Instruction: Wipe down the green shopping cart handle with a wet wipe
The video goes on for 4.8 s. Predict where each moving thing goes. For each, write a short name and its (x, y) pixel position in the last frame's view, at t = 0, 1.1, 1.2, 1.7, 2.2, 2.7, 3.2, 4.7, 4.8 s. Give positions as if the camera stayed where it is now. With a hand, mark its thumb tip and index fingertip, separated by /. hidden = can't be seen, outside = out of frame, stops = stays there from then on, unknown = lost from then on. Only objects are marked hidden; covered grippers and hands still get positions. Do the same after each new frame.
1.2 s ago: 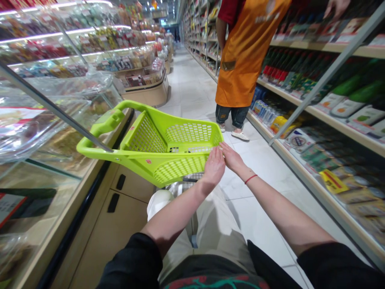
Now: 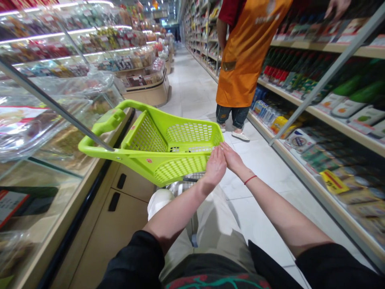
white wet wipe: hidden (216, 151) (216, 152) (184, 152) (205, 152) (179, 152) (197, 151) (177, 152) (173, 151)
left hand: (221, 159)/(222, 149) (213, 161)/(215, 150) (214, 162)/(217, 151) (179, 164)/(184, 152) (203, 162)/(206, 151) (173, 165)/(178, 152) (197, 163)/(200, 151) (172, 165)/(178, 152) (168, 164)/(174, 150)
right hand: (221, 153)/(216, 146) (220, 158)/(217, 147) (220, 157)/(216, 147) (212, 160)/(212, 150) (208, 157)/(210, 155) (206, 157)/(210, 155) (207, 157)/(211, 156) (201, 158)/(204, 157) (201, 158)/(204, 156)

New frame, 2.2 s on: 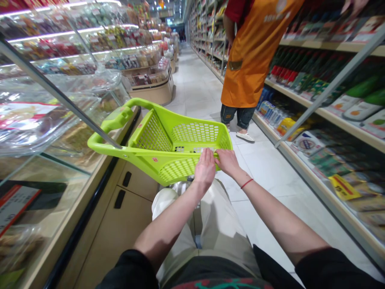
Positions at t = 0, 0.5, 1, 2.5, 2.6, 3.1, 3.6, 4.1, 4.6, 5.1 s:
white wet wipe: (211, 152) (185, 152) (203, 151) (184, 151) (179, 151) (199, 151) (170, 150) (194, 152) (165, 150) (192, 152)
left hand: (209, 162)/(212, 151) (179, 164)/(185, 151) (203, 163)/(206, 151) (178, 164)/(184, 151) (174, 163)/(180, 150) (198, 163)/(202, 152) (164, 160)/(169, 148) (192, 163)/(197, 151) (159, 163)/(165, 147) (189, 164)/(193, 152)
right hand: (214, 158)/(216, 155) (212, 157)/(216, 155) (213, 157)/(217, 156) (207, 159)/(210, 157) (207, 158)/(210, 157) (201, 157)/(203, 156) (200, 159)/(203, 156) (200, 159)/(203, 157) (200, 159)/(203, 156) (195, 161)/(198, 155)

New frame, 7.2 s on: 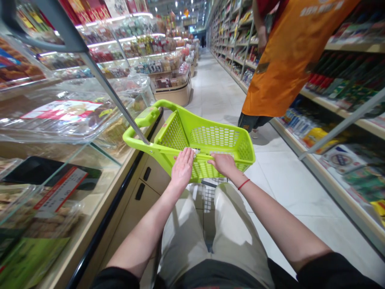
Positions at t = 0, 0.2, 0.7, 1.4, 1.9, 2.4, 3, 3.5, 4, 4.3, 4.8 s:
white wet wipe: (193, 153) (174, 147) (188, 150) (160, 144) (188, 151) (161, 144) (174, 147) (179, 148) (165, 145) (168, 147) (178, 149)
left hand: (187, 162)/(194, 151) (169, 157)/(174, 146) (184, 162)/(189, 149) (155, 152)/(159, 140) (185, 163)/(189, 151) (155, 154)/(159, 141) (170, 158)/(174, 146) (177, 160)/(179, 148) (161, 154)/(165, 143) (169, 157)/(170, 145) (173, 160)/(177, 148)
right hand: (208, 161)/(212, 159) (208, 161)/(213, 159) (207, 160)/(212, 159) (208, 161)/(213, 160) (209, 162)/(213, 159) (191, 159)/(190, 153) (191, 159)/(192, 157) stops

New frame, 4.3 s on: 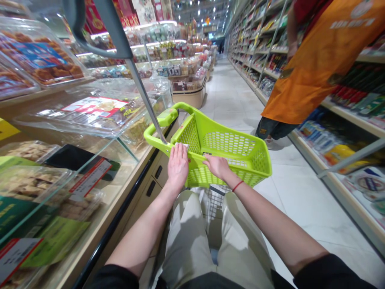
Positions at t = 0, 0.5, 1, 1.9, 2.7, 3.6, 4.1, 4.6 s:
white wet wipe: (185, 148) (193, 151) (180, 146) (179, 145) (178, 144) (177, 144) (198, 154) (179, 144)
left hand: (184, 158)/(186, 146) (188, 161)/(192, 150) (178, 157)/(181, 144) (175, 157)/(179, 142) (173, 154)/(176, 141) (171, 154)/(176, 141) (197, 166)/(202, 154) (176, 154)/(179, 142)

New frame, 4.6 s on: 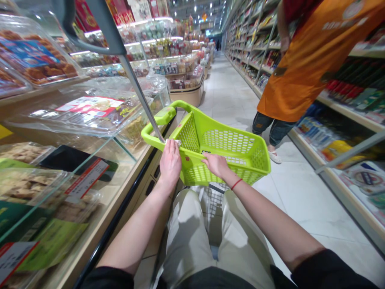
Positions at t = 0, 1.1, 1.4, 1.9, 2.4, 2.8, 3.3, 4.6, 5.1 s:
white wet wipe: (177, 143) (200, 152) (194, 148) (196, 149) (202, 150) (210, 153) (199, 150) (216, 156) (199, 149)
left hand: (175, 153)/(177, 141) (201, 163)/(205, 151) (191, 159)/(194, 147) (193, 160)/(198, 147) (197, 160)/(201, 148) (207, 164)/(210, 153) (196, 160)/(198, 148) (215, 167)/(219, 155) (195, 159)/(199, 147)
right hand: (203, 161)/(203, 159) (206, 159)/(205, 158) (205, 161)/(205, 156) (222, 165)/(225, 162) (221, 165)/(223, 163) (221, 164)/(223, 163) (221, 165)/(223, 163) (221, 163)/(223, 164) (222, 166)/(225, 160)

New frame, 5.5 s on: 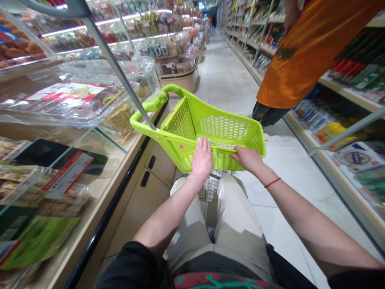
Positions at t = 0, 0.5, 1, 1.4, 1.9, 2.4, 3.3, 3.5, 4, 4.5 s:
white wet wipe: (205, 141) (206, 141) (225, 148) (204, 140) (229, 147) (203, 140) (240, 149) (218, 144) (244, 151) (213, 144)
left hand: (205, 152)/(208, 141) (202, 151)/(206, 139) (228, 159)/(231, 148) (199, 151)/(204, 138) (229, 161)/(233, 149) (198, 150)/(201, 138) (234, 161)/(238, 150) (215, 155)/(219, 143) (242, 164)/(246, 152) (208, 156)/(213, 143)
right hand: (231, 156)/(235, 151) (230, 155)/(234, 154) (231, 154)/(233, 153) (230, 156)/(233, 154) (232, 153)/(234, 155) (230, 157)/(233, 154) (243, 157)/(243, 157) (242, 157)/(244, 158) (244, 156)/(243, 157) (241, 157)/(243, 158)

